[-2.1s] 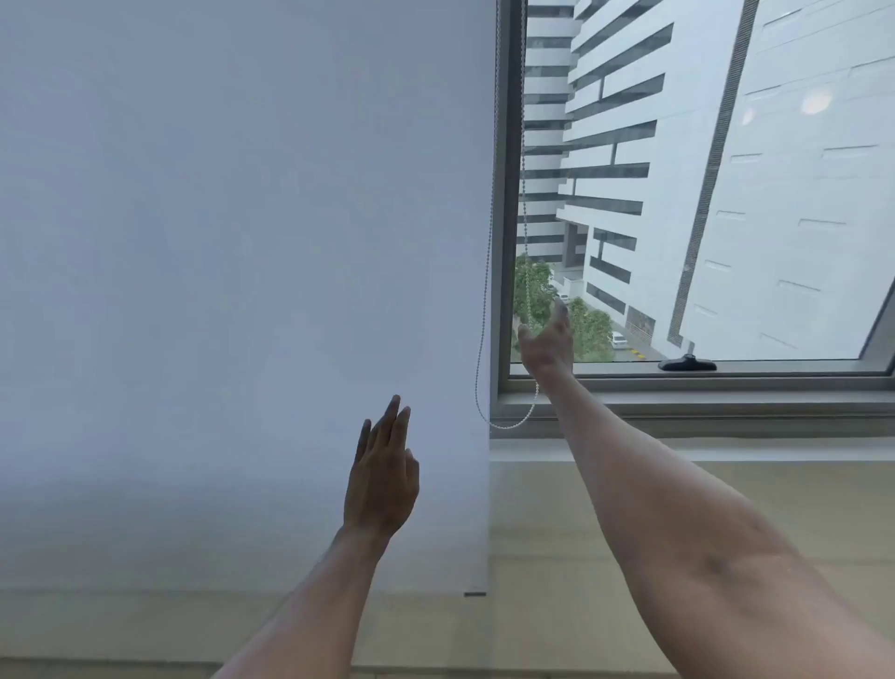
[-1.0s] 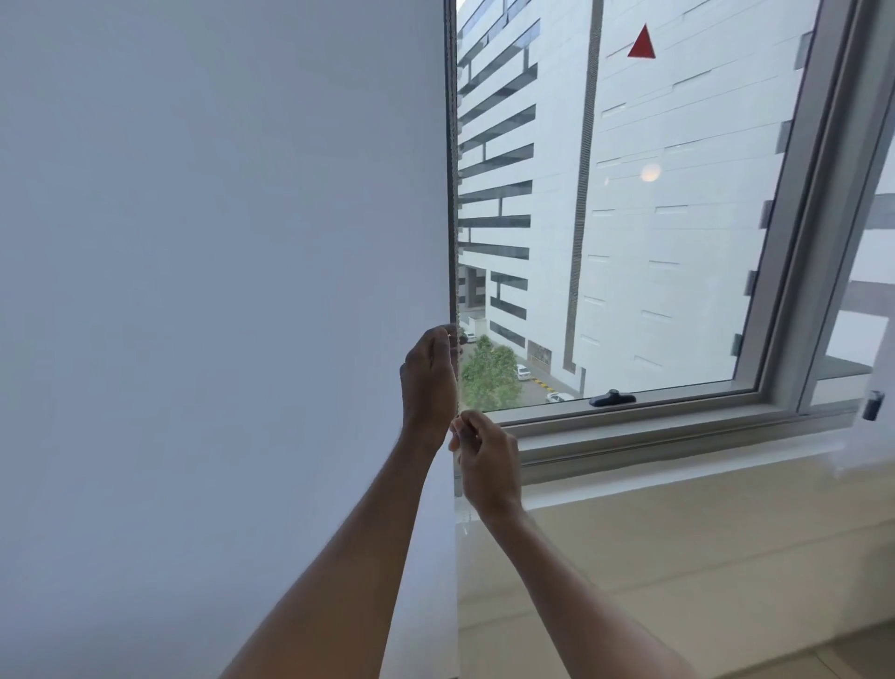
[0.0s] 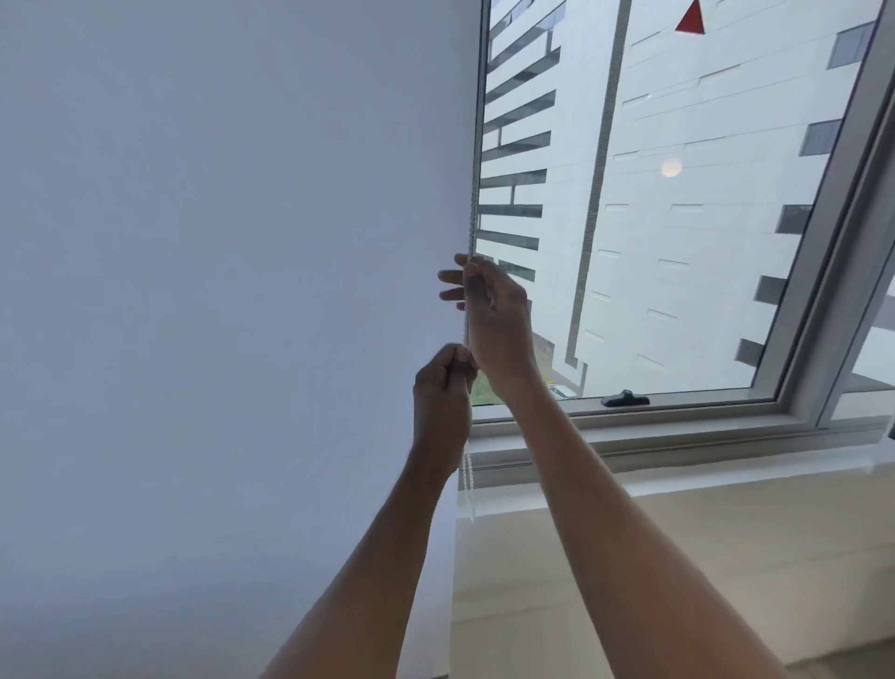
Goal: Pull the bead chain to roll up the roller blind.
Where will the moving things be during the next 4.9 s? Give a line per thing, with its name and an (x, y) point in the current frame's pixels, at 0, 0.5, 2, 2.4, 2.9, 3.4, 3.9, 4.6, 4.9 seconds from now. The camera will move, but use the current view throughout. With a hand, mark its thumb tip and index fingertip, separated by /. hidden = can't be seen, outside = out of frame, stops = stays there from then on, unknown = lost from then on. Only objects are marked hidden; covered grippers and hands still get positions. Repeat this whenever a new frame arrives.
white bead chain loop: (468, 266) (479, 265) (480, 267) (486, 236) (483, 228) (480, 232) (489, 236) (488, 222) (489, 218)
white roller blind: (234, 336) (252, 342) (258, 319) (277, 284) (262, 269) (249, 269) (269, 249) (268, 233) (273, 213)
left hand: (461, 369)/(472, 385) (460, 409)/(475, 420) (474, 290)/(501, 290) (488, 244)/(513, 256) (473, 288)/(491, 305) (471, 347)/(487, 361) (470, 431)/(488, 447) (465, 228)/(491, 228) (478, 176)/(504, 177)
right hand: (473, 268)/(456, 263) (476, 264)/(459, 280) (482, 444)/(478, 459) (485, 453)/(484, 466) (511, 409)/(497, 380) (498, 187)/(477, 185) (491, 207)/(476, 218) (477, 339)/(472, 351) (470, 383)/(469, 394)

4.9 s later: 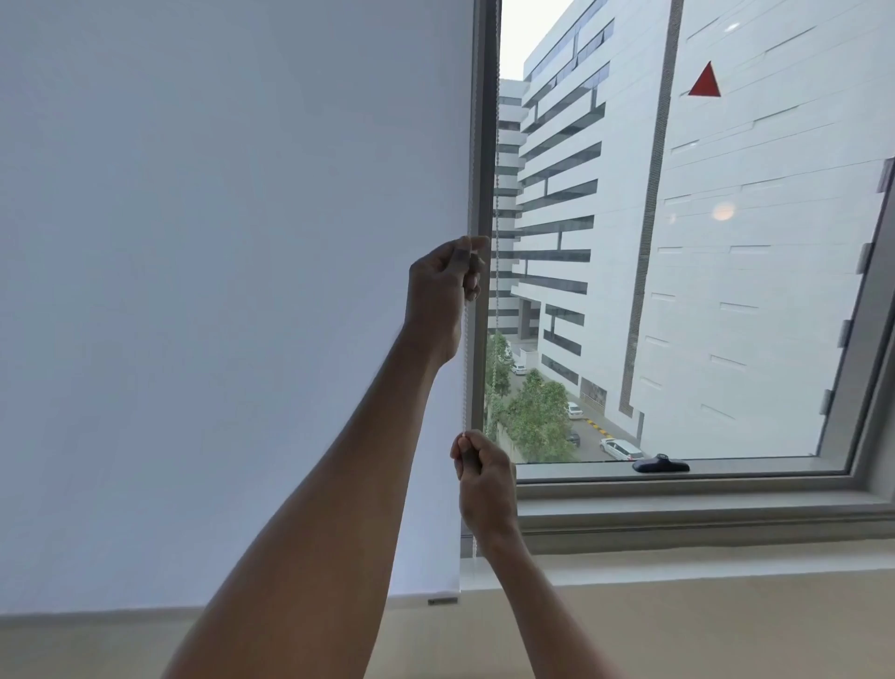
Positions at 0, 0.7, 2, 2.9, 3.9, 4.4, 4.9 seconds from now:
white roller blind: (234, 304) (226, 288) (231, 267) (228, 232) (224, 198) (229, 179) (223, 158)
left hand: (461, 249)/(486, 250) (467, 365)/(484, 372) (436, 291)/(455, 287) (463, 276)/(484, 276) (456, 435)/(476, 443) (432, 410)/(435, 405) (453, 257)/(471, 259)
right hand: (463, 448)/(457, 461) (499, 351)/(484, 337) (472, 334)/(456, 345) (456, 423)/(440, 419) (461, 275)/(442, 280) (472, 358)/(458, 369) (455, 426)/(442, 440)

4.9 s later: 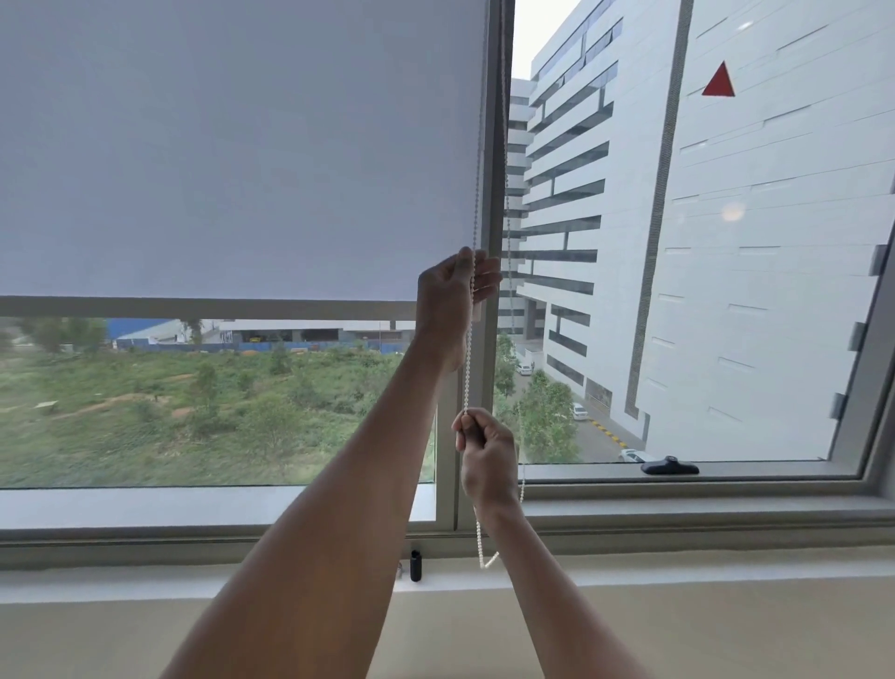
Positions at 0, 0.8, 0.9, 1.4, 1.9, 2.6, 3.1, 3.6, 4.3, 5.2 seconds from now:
white bead chain loop: (474, 287) (483, 274) (480, 275) (485, 293) (493, 285) (477, 289) (477, 277) (478, 288) (479, 289) (467, 287)
white roller blind: (240, 158) (239, 119) (239, 114) (246, 99) (259, 85) (260, 58) (268, 30) hidden hidden hidden
left hand: (466, 257)/(484, 259) (478, 340)/(495, 343) (478, 358)/(492, 362) (476, 438)/(490, 445) (450, 403)/(453, 400) (472, 225)/(497, 228) (469, 309)/(484, 311) (470, 402)/(487, 409) (441, 327)/(465, 336) (460, 286)/(478, 299)
right hand: (466, 426)/(454, 439) (499, 407)/(485, 395) (501, 357)/(484, 348) (481, 257)/(459, 260) (488, 321)/(471, 337) (468, 432)/(455, 445) (512, 393)/(496, 367) (485, 244)/(474, 251) (478, 328)/(465, 343) (484, 434)/(470, 425)

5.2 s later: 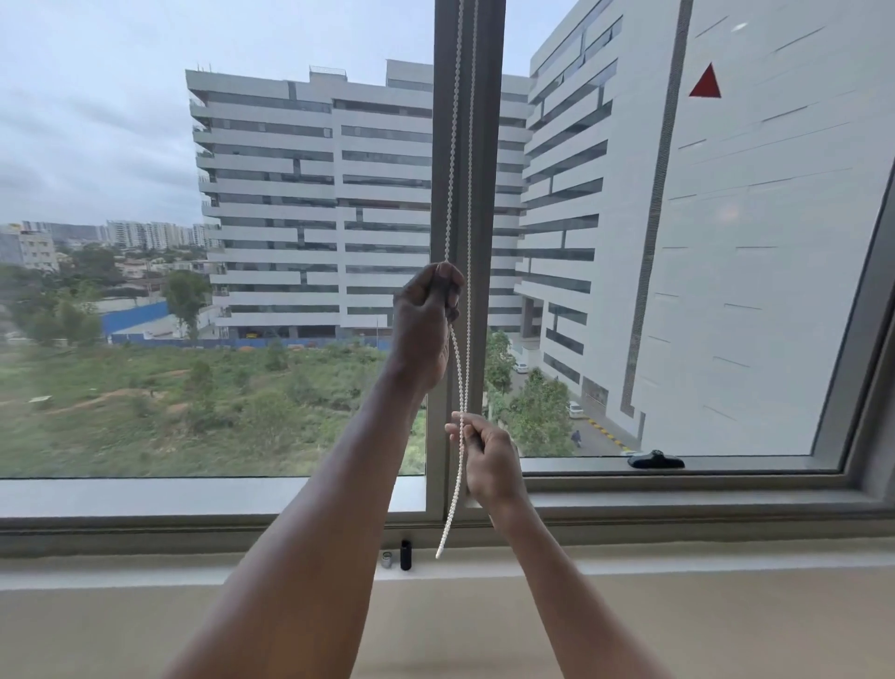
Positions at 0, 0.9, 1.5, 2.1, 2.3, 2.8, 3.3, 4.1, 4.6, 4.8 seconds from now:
white bead chain loop: (453, 280) (472, 282) (466, 281) (457, 284) (458, 280) (466, 281) (471, 289) (463, 287) stops
left hand: (446, 280)/(463, 292) (468, 416)/(487, 428) (435, 266)/(457, 274) (448, 259)/(465, 258) (451, 257)/(468, 258) (460, 361)/(474, 366) (459, 434)/(475, 443) (454, 230)/(475, 235) (459, 279)/(479, 279) (449, 298)/(469, 301)
right hand: (470, 424)/(457, 416) (471, 243)/(453, 251) (460, 353)/(444, 365) (452, 408)/(434, 412) (465, 399)/(451, 395) (478, 289)/(468, 291) (470, 275)/(452, 288) (454, 402)/(440, 417) (458, 436)/(442, 443) (482, 424)/(467, 410)

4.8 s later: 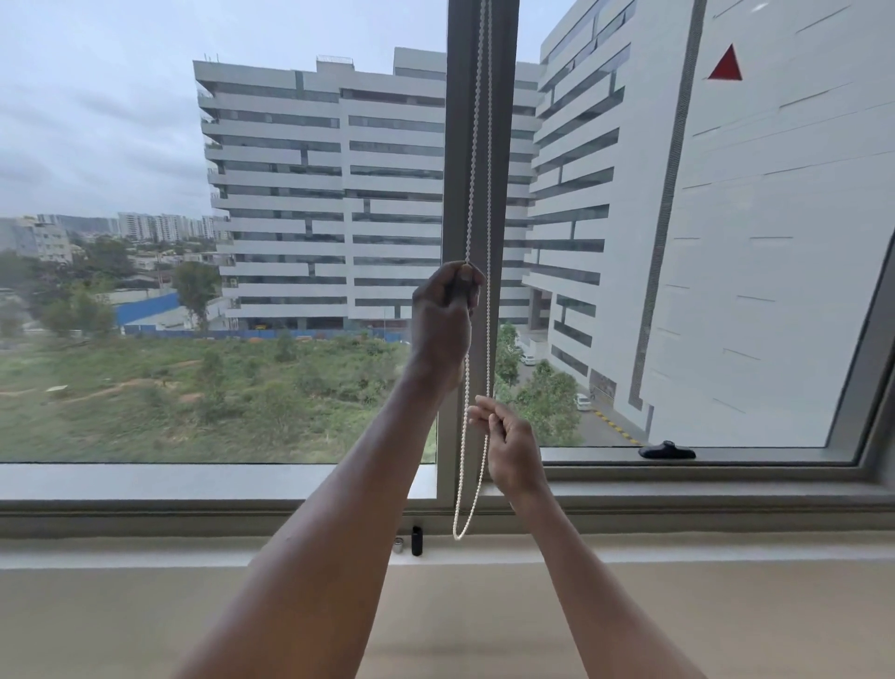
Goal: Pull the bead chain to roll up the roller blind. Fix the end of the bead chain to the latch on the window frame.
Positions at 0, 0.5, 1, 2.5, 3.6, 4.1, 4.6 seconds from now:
white bead chain loop: (473, 273) (478, 272) (487, 271) (444, 320) (461, 367) (455, 383) (451, 392)
left hand: (463, 286)/(484, 289) (474, 356)/(493, 355) (479, 363)/(500, 367) (436, 399)/(448, 407) (446, 487)/(452, 487) (451, 546)/(456, 540) (455, 549)/(455, 544)
right hand: (495, 412)/(480, 398) (484, 254)/(472, 250) (489, 224)/(469, 236) (480, 385)/(481, 384) (471, 473)/(463, 478) (468, 535)/(461, 541) (458, 546)/(459, 541)

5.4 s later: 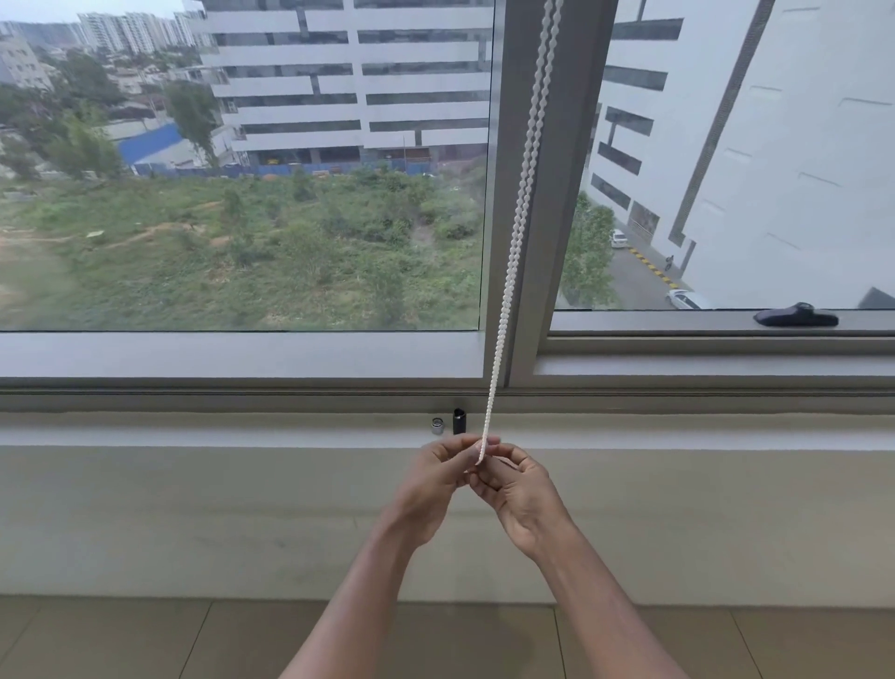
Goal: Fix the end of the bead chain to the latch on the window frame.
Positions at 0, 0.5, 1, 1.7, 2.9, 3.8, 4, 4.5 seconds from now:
white bead chain loop: (516, 238) (414, 243) (401, 259) (424, 244) (514, 257) (510, 254) (523, 250) (502, 242)
small silver metal latch piece: (436, 424) (436, 424) (436, 424) (428, 436) (488, 445) (483, 454) hidden hidden
left hand: (484, 447)/(496, 444) (394, 433)/(400, 433) (363, 431)/(369, 434) (390, 429)/(389, 432) (486, 453)/(472, 449) (467, 468)/(486, 452) (488, 449)/(496, 437) (476, 430)/(469, 445)
right hand: (473, 459)/(477, 449) (439, 452)/(437, 448) (431, 433)/(436, 428) (421, 443)/(427, 435) (485, 454)/(492, 442) (489, 465)/(488, 453) (489, 459)/(485, 447) (473, 444)/(491, 430)

